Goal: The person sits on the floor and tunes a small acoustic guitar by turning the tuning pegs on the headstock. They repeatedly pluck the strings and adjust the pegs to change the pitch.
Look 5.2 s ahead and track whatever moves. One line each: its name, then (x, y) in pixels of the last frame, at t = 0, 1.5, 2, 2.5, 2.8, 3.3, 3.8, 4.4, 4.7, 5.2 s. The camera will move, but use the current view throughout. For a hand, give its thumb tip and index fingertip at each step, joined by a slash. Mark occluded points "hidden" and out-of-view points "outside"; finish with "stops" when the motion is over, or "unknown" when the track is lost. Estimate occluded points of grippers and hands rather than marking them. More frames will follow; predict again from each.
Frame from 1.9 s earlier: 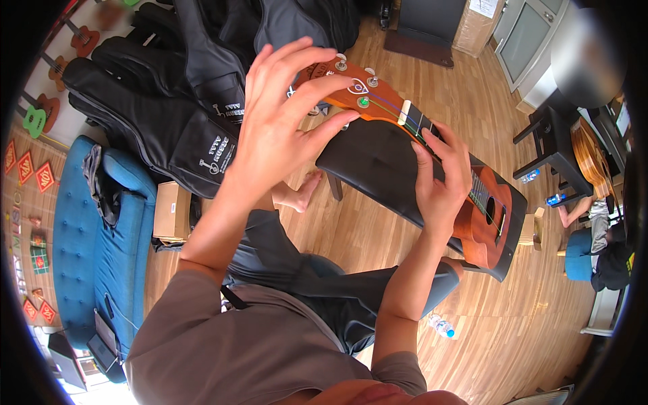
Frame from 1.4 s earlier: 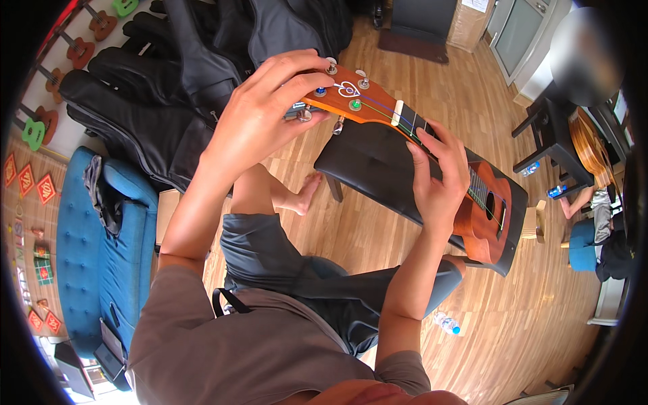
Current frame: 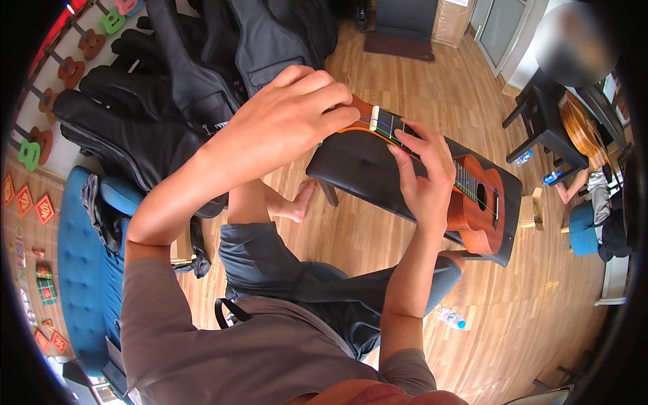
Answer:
left hand: (319, 134)/(350, 114) (317, 124)/(360, 90) (302, 132)/(295, 140) (309, 128)/(297, 123) (291, 116)/(302, 131) (302, 129)/(291, 129) (307, 129)/(291, 116) (304, 130)/(294, 117) (305, 122)/(296, 113) (310, 124)/(319, 94)

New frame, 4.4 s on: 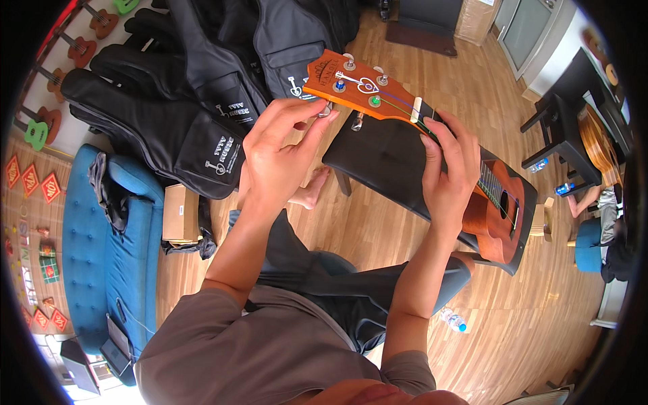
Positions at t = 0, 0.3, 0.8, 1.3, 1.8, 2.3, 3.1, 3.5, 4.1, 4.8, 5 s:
small brown wooden ukulele: (487, 180) (487, 181) (487, 181) (488, 181) (482, 179) (490, 190) (446, 165) (440, 164) (441, 170) stops
left hand: (328, 118)/(319, 104) (330, 110)/(321, 100) (335, 113)/(348, 80) (335, 107)/(360, 93) (335, 114)/(360, 98) (335, 112)/(360, 99) (335, 134)/(344, 125) (344, 140)/(350, 132) (349, 146)/(354, 133) (345, 137)/(344, 118) (345, 136)/(343, 118)
right hand: (425, 135)/(429, 120) (425, 136)/(429, 121) (424, 136)/(430, 123) (422, 138)/(429, 120) (410, 137)/(409, 112) (427, 135)/(433, 125) (396, 142)/(390, 134) (390, 142)/(387, 135) (394, 145)/(394, 140) stops

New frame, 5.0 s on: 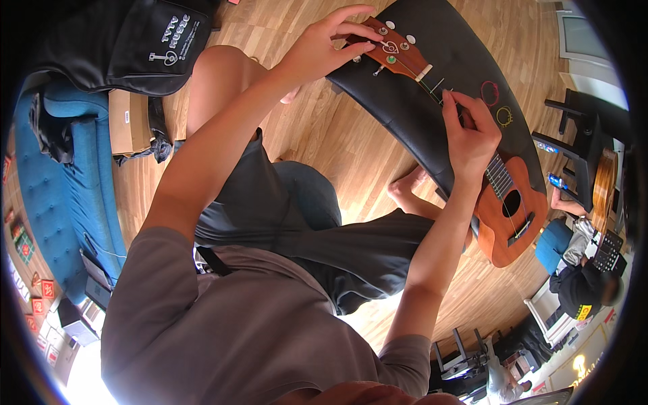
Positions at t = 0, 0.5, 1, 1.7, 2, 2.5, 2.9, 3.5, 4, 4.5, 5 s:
small brown wooden ukulele: (496, 173) (497, 173) (486, 164) (487, 165) (488, 167) (492, 174) (492, 171) (489, 179) (486, 174) (479, 170) (477, 168)
left hand: (371, 47)/(374, 15) (373, 45)/(372, 18) (376, 46)/(379, 26) (377, 46)/(379, 24) (378, 46)/(381, 24) (370, 45)/(383, 31) (371, 46)/(383, 44) (373, 50)/(381, 49) (370, 69)/(373, 61) (363, 60)/(362, 55) (362, 46)/(357, 42)
right hand: (446, 96)/(452, 95) (435, 91)/(447, 74) (397, 67)/(403, 54) (417, 57)/(439, 74) (424, 71)/(444, 78) (429, 75)/(441, 73) (422, 83)/(430, 79) (416, 86)/(423, 84) (397, 88)/(404, 82) (374, 59)/(375, 54) (369, 44)/(369, 37)

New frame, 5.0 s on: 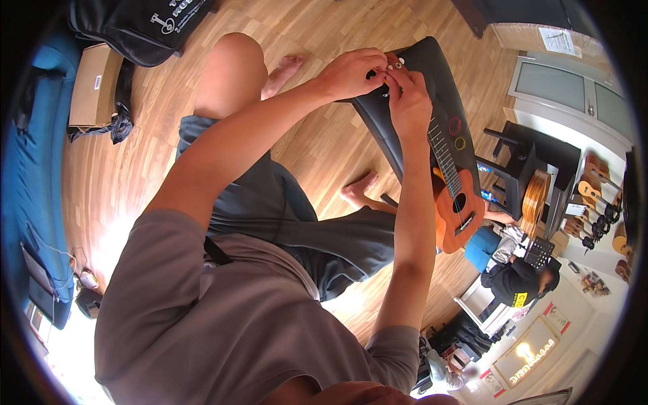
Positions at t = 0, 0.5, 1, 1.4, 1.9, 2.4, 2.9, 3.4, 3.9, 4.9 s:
left hand: (384, 77)/(381, 72) (384, 72)/(381, 68) (386, 63)/(385, 63) (388, 63)/(388, 64) (388, 70)/(390, 68) (388, 69)/(390, 68) (387, 71)/(389, 69) (386, 70)/(391, 67) (379, 78)/(369, 66) (380, 76)/(369, 69)
right hand: (391, 77)/(391, 71) (393, 72)/(390, 68) (390, 68)/(391, 68) (396, 69)/(392, 70) (400, 71)/(402, 72) (412, 84)/(418, 91) (424, 101)/(426, 108) (422, 107)/(424, 113) (422, 109)/(424, 115) (424, 111)/(428, 117)

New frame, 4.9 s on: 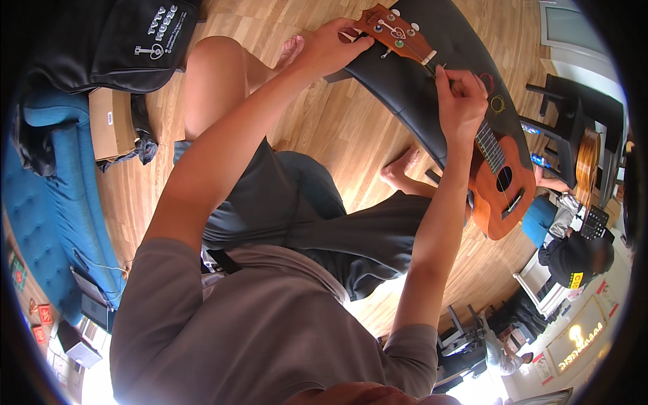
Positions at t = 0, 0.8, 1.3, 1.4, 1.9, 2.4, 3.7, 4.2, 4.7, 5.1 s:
small brown wooden ukulele: (490, 149) (481, 128) stops
left hand: (373, 38)/(361, 34) (331, 5)/(341, 20) (339, 28)/(351, 40) (338, 27)/(351, 39) (340, 21)/(347, 35) (346, 25)/(347, 35) (339, 33)/(335, 27) (337, 32)/(332, 26) (335, 22)/(339, 34) (339, 33)/(330, 23)
right hand: (438, 68)/(445, 75) (418, 52)/(424, 61) (419, 53)/(426, 62) (421, 53)/(427, 62) (418, 51)/(425, 62) stops

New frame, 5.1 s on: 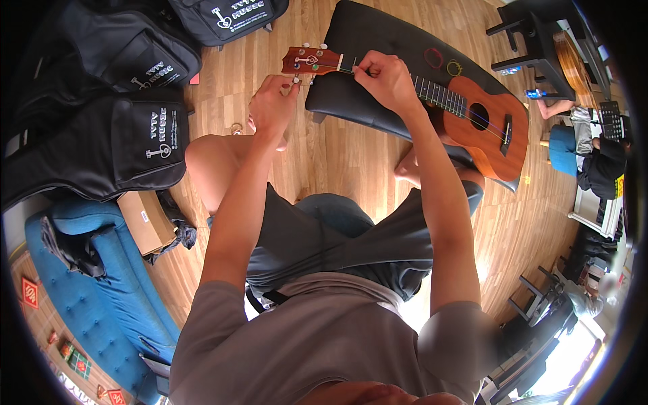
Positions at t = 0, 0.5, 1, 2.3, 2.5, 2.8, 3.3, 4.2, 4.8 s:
left hand: (298, 84)/(287, 79) (301, 84)/(290, 78) (297, 80)/(288, 84) (298, 85)/(288, 79) (294, 83)/(286, 80) (293, 82)/(287, 80) (296, 84)/(293, 81) (294, 75)/(302, 84) (304, 82)/(292, 78)

